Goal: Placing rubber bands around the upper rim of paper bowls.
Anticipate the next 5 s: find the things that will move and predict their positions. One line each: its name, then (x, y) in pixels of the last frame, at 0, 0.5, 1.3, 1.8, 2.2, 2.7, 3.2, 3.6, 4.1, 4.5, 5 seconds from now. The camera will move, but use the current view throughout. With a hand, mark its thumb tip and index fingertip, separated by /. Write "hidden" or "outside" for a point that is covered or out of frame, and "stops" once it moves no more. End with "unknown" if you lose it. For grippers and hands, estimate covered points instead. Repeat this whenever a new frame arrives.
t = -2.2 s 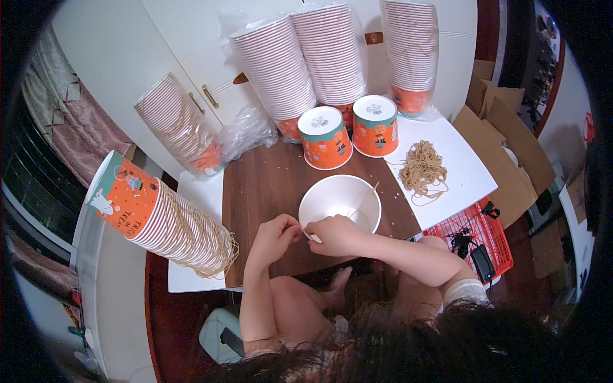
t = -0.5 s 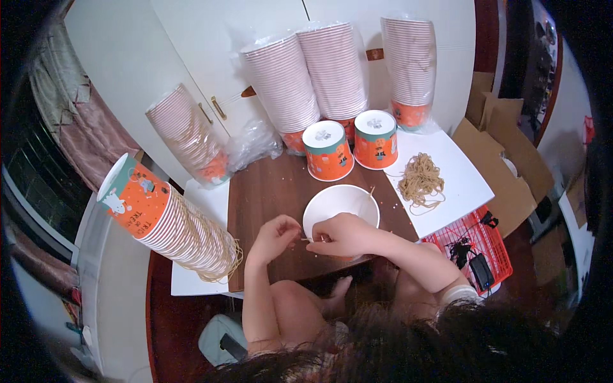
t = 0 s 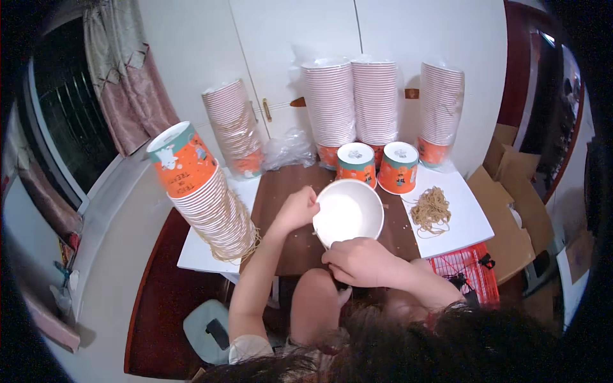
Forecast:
orange Halloween paper bucket: (348, 214) (150, 87) (186, 153) (185, 157) stops
orange Halloween paper bucket: (356, 165) (356, 165) (356, 165) (356, 165) (356, 165) (360, 170) (344, 164) (355, 193) (361, 193) (357, 182) (362, 195)
piece of tan twine: (259, 207) (176, 174) hidden hidden hidden hidden hidden hidden hidden hidden hidden
left hand: (316, 205)/(311, 203) (136, 144)/(132, 146) (165, 162)/(157, 154) (186, 137)/(174, 135) (238, 144)/(229, 127) (356, 174)/(353, 165) (307, 181)/(311, 186) (316, 209)/(320, 203) (329, 210)/(322, 191) (326, 210)/(315, 199) (328, 210)/(324, 201)
right hand: (335, 267)/(332, 261) (202, 204)/(196, 193) (225, 231)/(219, 223) (291, 270)/(286, 264) (313, 280)/(308, 274) (327, 266)/(329, 263) (389, 185)/(398, 174) (391, 186)/(388, 176) (394, 189)/(396, 170) (397, 181)/(394, 169) (383, 208)/(391, 168)

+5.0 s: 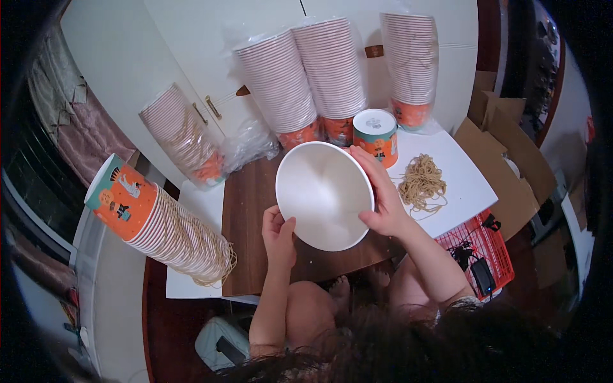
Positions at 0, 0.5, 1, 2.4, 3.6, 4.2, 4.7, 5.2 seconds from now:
orange Halloween paper bucket: (325, 195) (320, 209) (321, 242) (335, 261) (341, 236) stops
piece of tan twine: hidden hidden hidden hidden (414, 125) (320, 153) (314, 225) (309, 231)
left hand: (291, 217)/(284, 207) (277, 211)/(278, 209) (275, 216)/(277, 216) (305, 227)/(303, 224) (299, 225)/(284, 214) (301, 221)/(301, 217) (306, 234)/(308, 231) (307, 235)/(315, 242)
right hand: (353, 212)/(355, 155) (337, 271)/(322, 208) (346, 268)/(336, 230) (375, 191)/(366, 183) (395, 47)/(396, 54) (302, 118)/(297, 113) (318, 215)/(318, 217) (311, 218)/(309, 219)

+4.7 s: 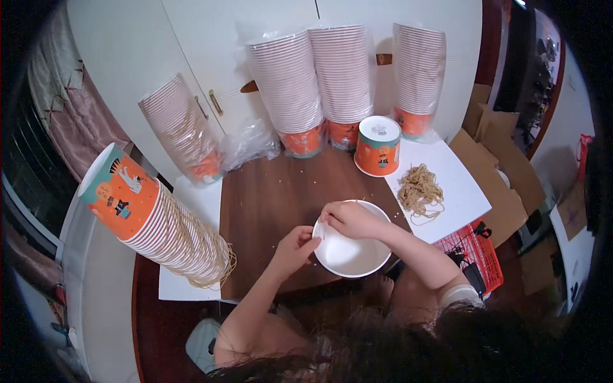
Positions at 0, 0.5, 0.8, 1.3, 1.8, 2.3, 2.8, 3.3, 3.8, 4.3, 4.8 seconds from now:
piece of tan twine: (324, 227) (321, 233) (322, 232) (320, 238) (322, 232) (319, 234) (319, 233) (303, 233) (316, 228) (315, 229) (303, 229)
left hand: (314, 236)/(315, 233) (318, 237)/(326, 244) (318, 241)/(319, 243) (316, 241)/(309, 242) (311, 234)/(309, 231) (314, 237)/(314, 232) (313, 237)/(314, 232) (288, 226)/(290, 225) (316, 231)/(316, 227) (311, 230)/(312, 229) (304, 232)/(304, 230)
right hand: (329, 218)/(327, 219) (325, 220)/(321, 221) (328, 228)/(327, 226) (323, 238)/(322, 235) (328, 232)/(327, 229) (328, 231)/(328, 230) (325, 230)/(325, 229) (333, 228)/(328, 218) (324, 222)/(318, 222) (322, 234)/(319, 230) (311, 249)/(315, 246)

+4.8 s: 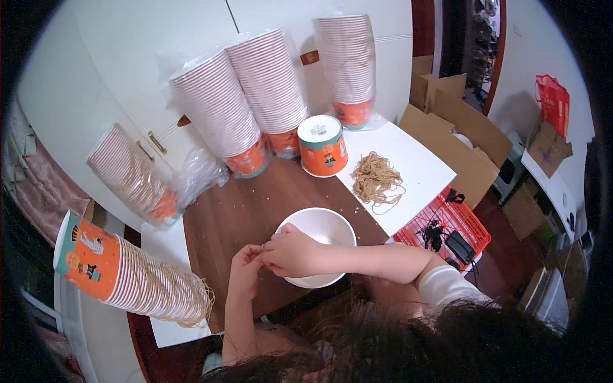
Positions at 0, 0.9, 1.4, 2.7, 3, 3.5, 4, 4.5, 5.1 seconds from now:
left hand: (266, 251)/(265, 249) (266, 250)/(263, 248) (278, 257)/(271, 257) (264, 256)/(263, 252) stops
right hand: (275, 267)/(279, 263) (274, 250)/(275, 242) (276, 249)/(274, 240) (276, 251)/(273, 242) stops

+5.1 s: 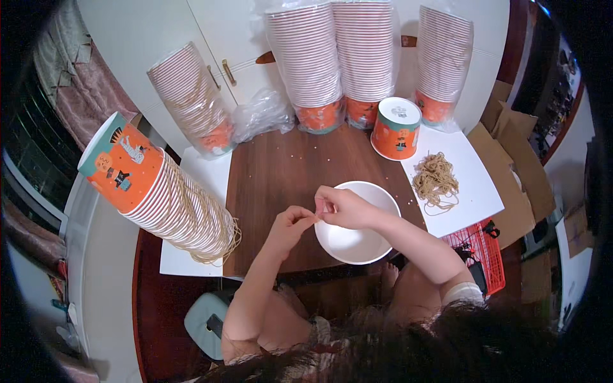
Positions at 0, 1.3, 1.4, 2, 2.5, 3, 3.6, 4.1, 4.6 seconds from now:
left hand: (313, 218)/(314, 217) (309, 217)/(312, 216) (310, 219)/(312, 216) (316, 218)/(312, 215) (311, 219)/(305, 215) (309, 217)/(303, 215) (301, 213)/(295, 210) (309, 225)/(307, 223) (308, 220)/(308, 220)
right hand: (323, 216)/(323, 208) (319, 215)/(323, 211) (319, 215)/(323, 211) (322, 221)/(323, 214) (321, 224)/(322, 223) (323, 219)/(321, 218) (321, 220)/(318, 220) stops

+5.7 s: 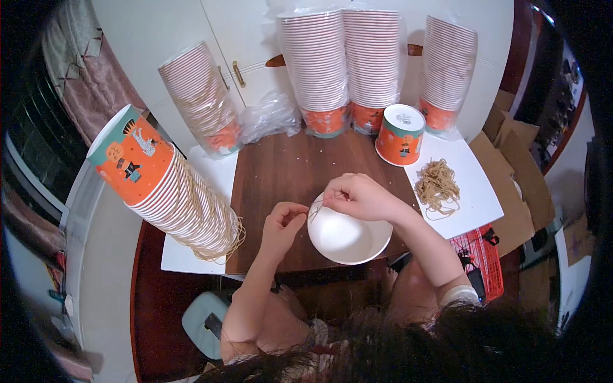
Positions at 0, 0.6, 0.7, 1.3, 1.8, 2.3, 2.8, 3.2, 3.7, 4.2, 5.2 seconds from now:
piece of tan twine: (315, 209) (312, 215) (310, 214) (305, 217) (304, 219) (305, 220) (304, 223) (307, 222) (312, 215) (312, 216) (311, 207)
right hand: (328, 204)/(331, 201) (312, 202)/(316, 200) (309, 201)/(314, 198) (310, 223)/(314, 217) (311, 221)/(316, 224) (312, 225)/(315, 226) (313, 226)/(315, 225) (315, 209)/(313, 200) (319, 214)/(317, 209) (322, 215)/(315, 209) (318, 191)/(318, 204)

